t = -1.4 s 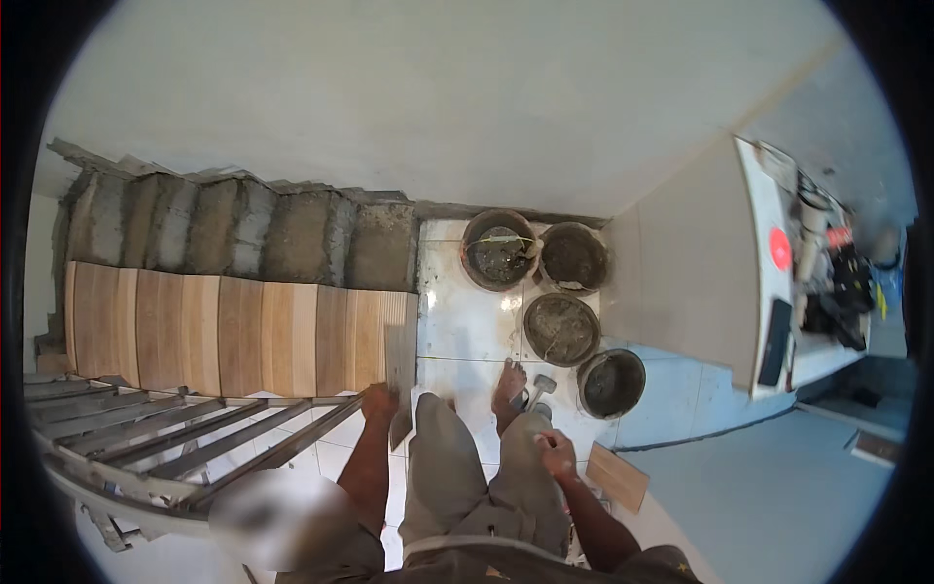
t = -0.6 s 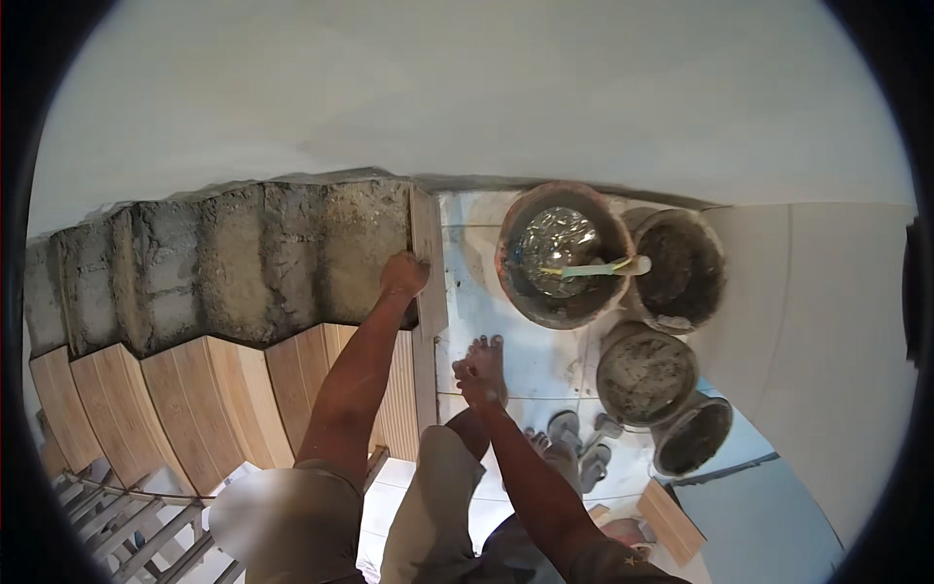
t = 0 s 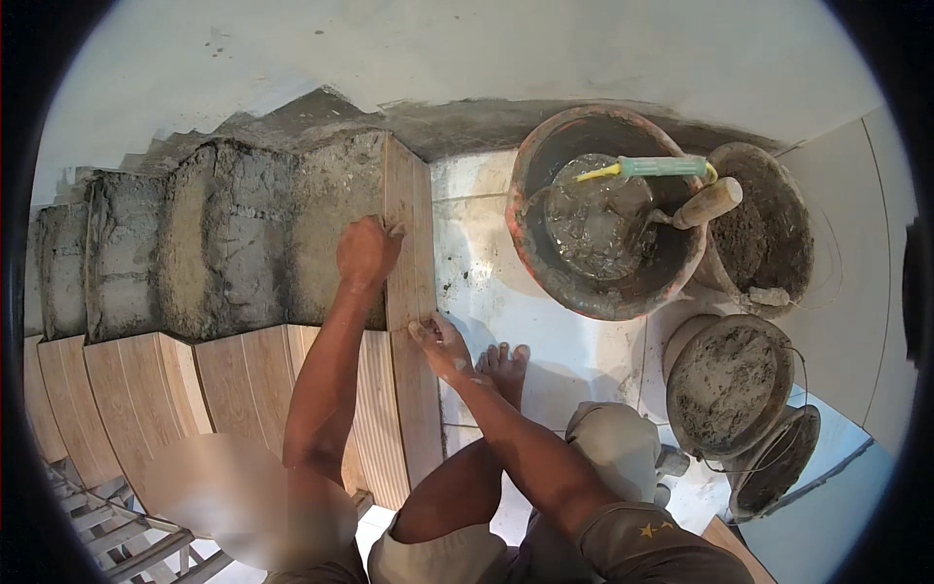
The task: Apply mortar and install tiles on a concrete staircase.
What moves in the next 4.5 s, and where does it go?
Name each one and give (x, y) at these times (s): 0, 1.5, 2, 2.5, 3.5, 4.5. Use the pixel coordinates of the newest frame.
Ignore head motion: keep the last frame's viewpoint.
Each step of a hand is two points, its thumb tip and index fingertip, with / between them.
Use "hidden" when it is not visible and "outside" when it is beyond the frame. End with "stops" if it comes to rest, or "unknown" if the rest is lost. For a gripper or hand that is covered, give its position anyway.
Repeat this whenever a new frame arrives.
right hand: (407, 326)/(422, 316) (429, 323)/(429, 306) (424, 329)/(431, 311) (429, 334)/(434, 313) (430, 344)/(435, 311) (435, 349)/(437, 312)

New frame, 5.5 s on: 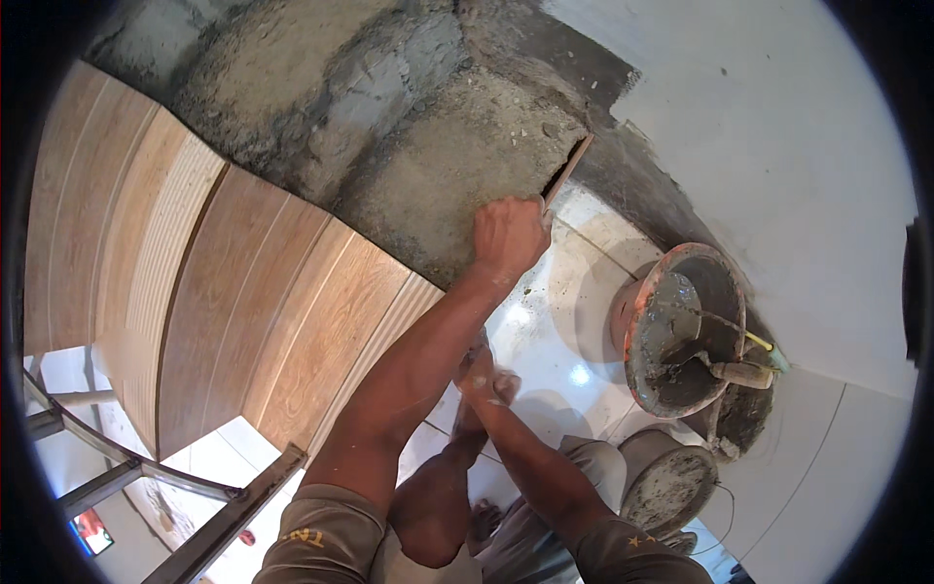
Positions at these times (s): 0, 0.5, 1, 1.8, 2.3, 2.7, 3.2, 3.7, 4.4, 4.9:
wood-look ceramic tile: (549, 199) (547, 197) (522, 211) (651, 243) (491, 297) (477, 288) (507, 205) (509, 197) (518, 194) (518, 194)
left hand: (548, 218)/(529, 215) (542, 221)/(526, 223) (522, 217)/(502, 212) (613, 297)/(591, 290) (459, 406)/(448, 356) (403, 344)/(359, 309) (415, 231)/(380, 204) (431, 241)/(395, 204) (683, 318)/(664, 251) (639, 288)/(620, 277)
right hand: (462, 336)/(468, 314) (454, 349)/(462, 335) (441, 348)/(439, 334) (684, 293)/(631, 259) (551, 337)/(543, 299) (524, 320)/(516, 289) (532, 244)/(518, 222) (516, 236)/(510, 237) (777, 337)/(782, 322) (701, 369)/(706, 363)

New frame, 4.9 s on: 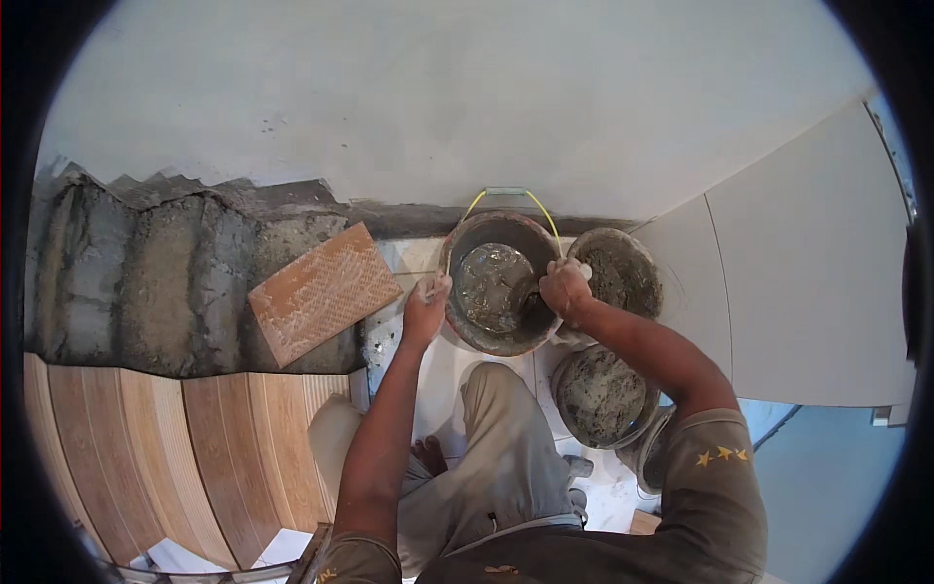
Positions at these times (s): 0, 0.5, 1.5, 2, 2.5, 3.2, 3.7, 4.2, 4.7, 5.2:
wooden-handled trowel: (543, 292) (581, 318) (539, 306) (514, 313) (528, 314) (528, 314) (528, 314) (528, 314) (526, 309) (506, 311)
nearly empty black bucket: (651, 450) (651, 450) (651, 450) (651, 450) (651, 450) (668, 442) (689, 429) stops
left hand: (446, 281)/(439, 281) (460, 280)/(451, 285) (458, 278)/(456, 282) (446, 280)/(443, 288) (418, 271)/(413, 271) (369, 299)/(366, 297) (375, 305)/(370, 302) (409, 294)/(402, 290) (474, 262)/(462, 256) (476, 266)/(467, 251)
right hand: (555, 292)/(557, 284) (591, 329)/(596, 337) (555, 338)/(560, 332) (506, 323)/(517, 343) (558, 441)/(557, 427) (633, 452)/(613, 444) (656, 466)/(632, 451) (629, 390)/(640, 369) (536, 333)/(538, 332) (505, 331)/(513, 333)

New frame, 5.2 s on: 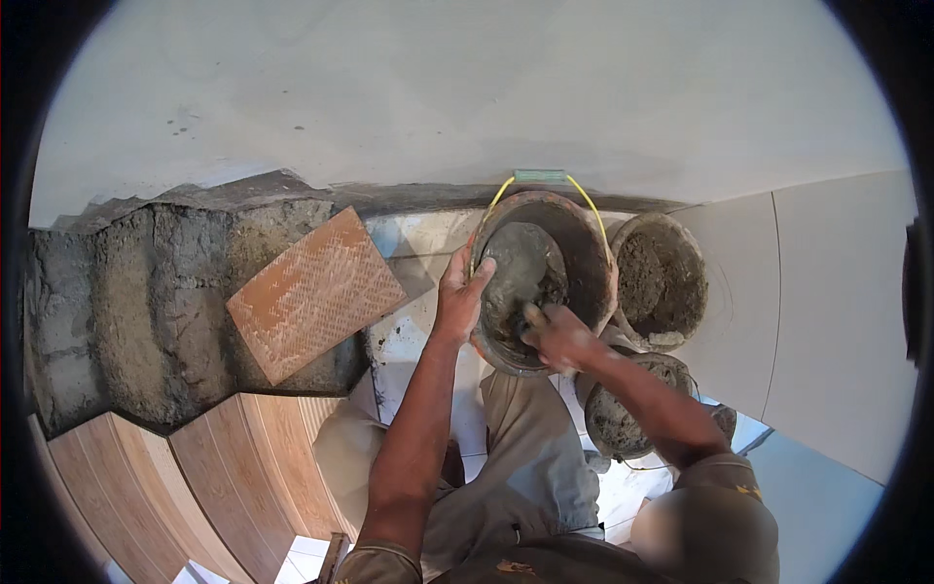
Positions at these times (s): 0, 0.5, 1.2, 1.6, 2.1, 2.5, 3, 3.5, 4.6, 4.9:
wooden-handled trowel: (528, 308) (545, 291) (560, 325) (380, 287) (337, 284) (325, 301) (563, 367) (674, 452) (627, 427) (623, 422)
left hand: (493, 263)/(481, 237) (475, 255)/(469, 235) (285, 355)/(272, 342) (308, 367)/(280, 356) (310, 371)/(280, 361) (304, 373)/(279, 364) (277, 361)/(259, 351) (413, 340)/(405, 305) (443, 339)/(428, 319) (432, 335)/(416, 313)
right hand: (526, 334)/(535, 335) (539, 335)/(548, 332) (578, 394)/(580, 361) (429, 343)/(422, 305) (401, 319)/(371, 287) (381, 339)/(360, 308) (545, 449)/(564, 419) (653, 488)/(663, 484) (622, 417)/(624, 423) (619, 429)/(619, 427)

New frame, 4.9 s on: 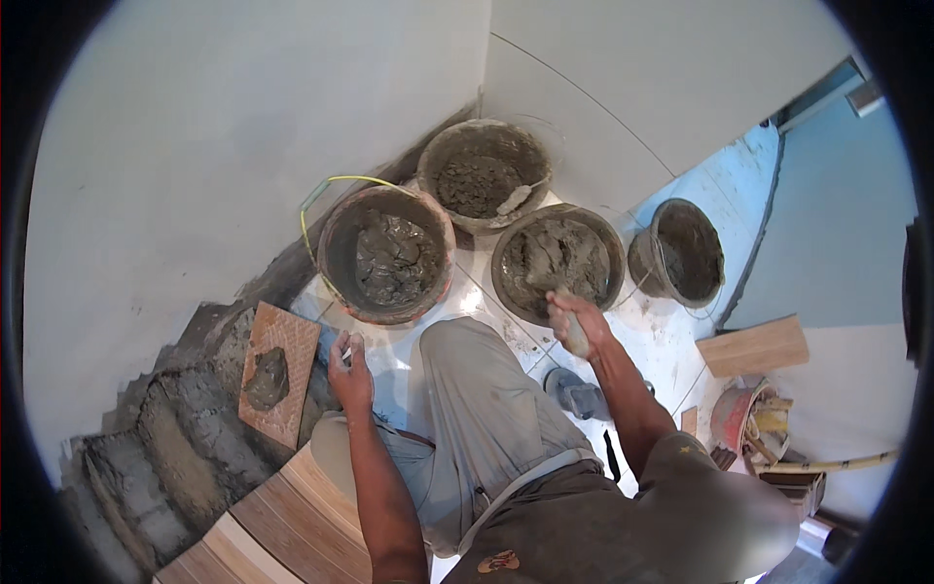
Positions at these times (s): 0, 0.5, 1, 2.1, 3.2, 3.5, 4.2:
wood-look ceramic tile: (279, 374) (279, 374) (292, 361) stops
wooden-handled trowel: (558, 292) (539, 275) (291, 348) (283, 365) (286, 366) (288, 359) (284, 317)
left hand: (356, 339)/(344, 334) (269, 376)/(269, 364) (302, 423)/(283, 428) stops
right hand: (557, 300)/(557, 299) (559, 333)/(555, 311) (336, 355)/(321, 342) (322, 361)/(305, 358) (291, 357)/(314, 341) (295, 351)/(314, 333) (296, 316)/(318, 304)

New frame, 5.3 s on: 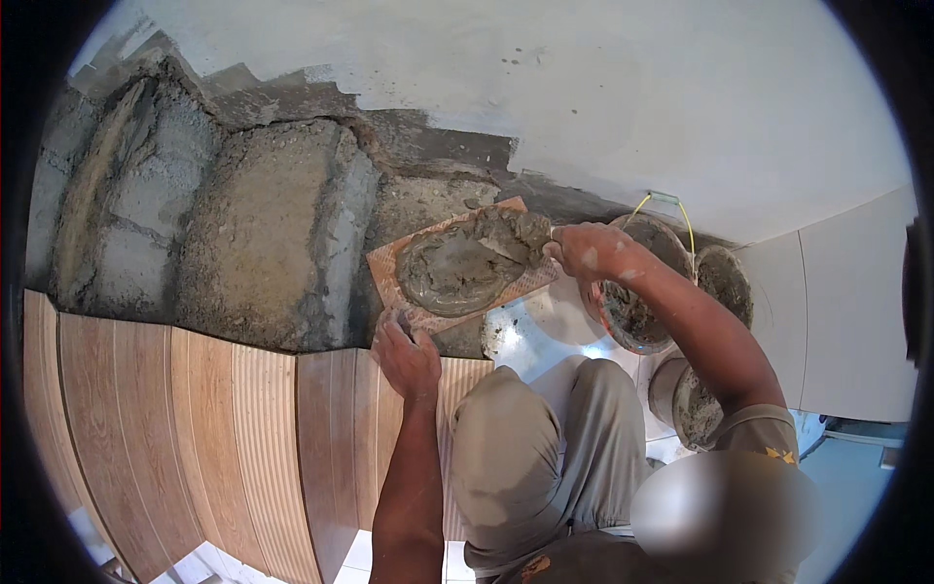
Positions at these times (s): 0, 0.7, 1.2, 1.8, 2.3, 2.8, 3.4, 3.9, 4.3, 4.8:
wooden-handled trowel: (528, 242) (554, 242) (541, 276) (544, 272) (496, 286) (471, 285) (463, 287) (515, 271) (542, 259) (478, 297)
right hand: (548, 250)/(572, 258) (576, 256)/(587, 251) (578, 286)/(574, 313) (567, 292)/(553, 309) (510, 285)/(505, 316) (483, 286)/(504, 302) (473, 279)/(499, 295) (540, 293)/(556, 285) (565, 278)/(584, 280) (499, 299)/(496, 321)

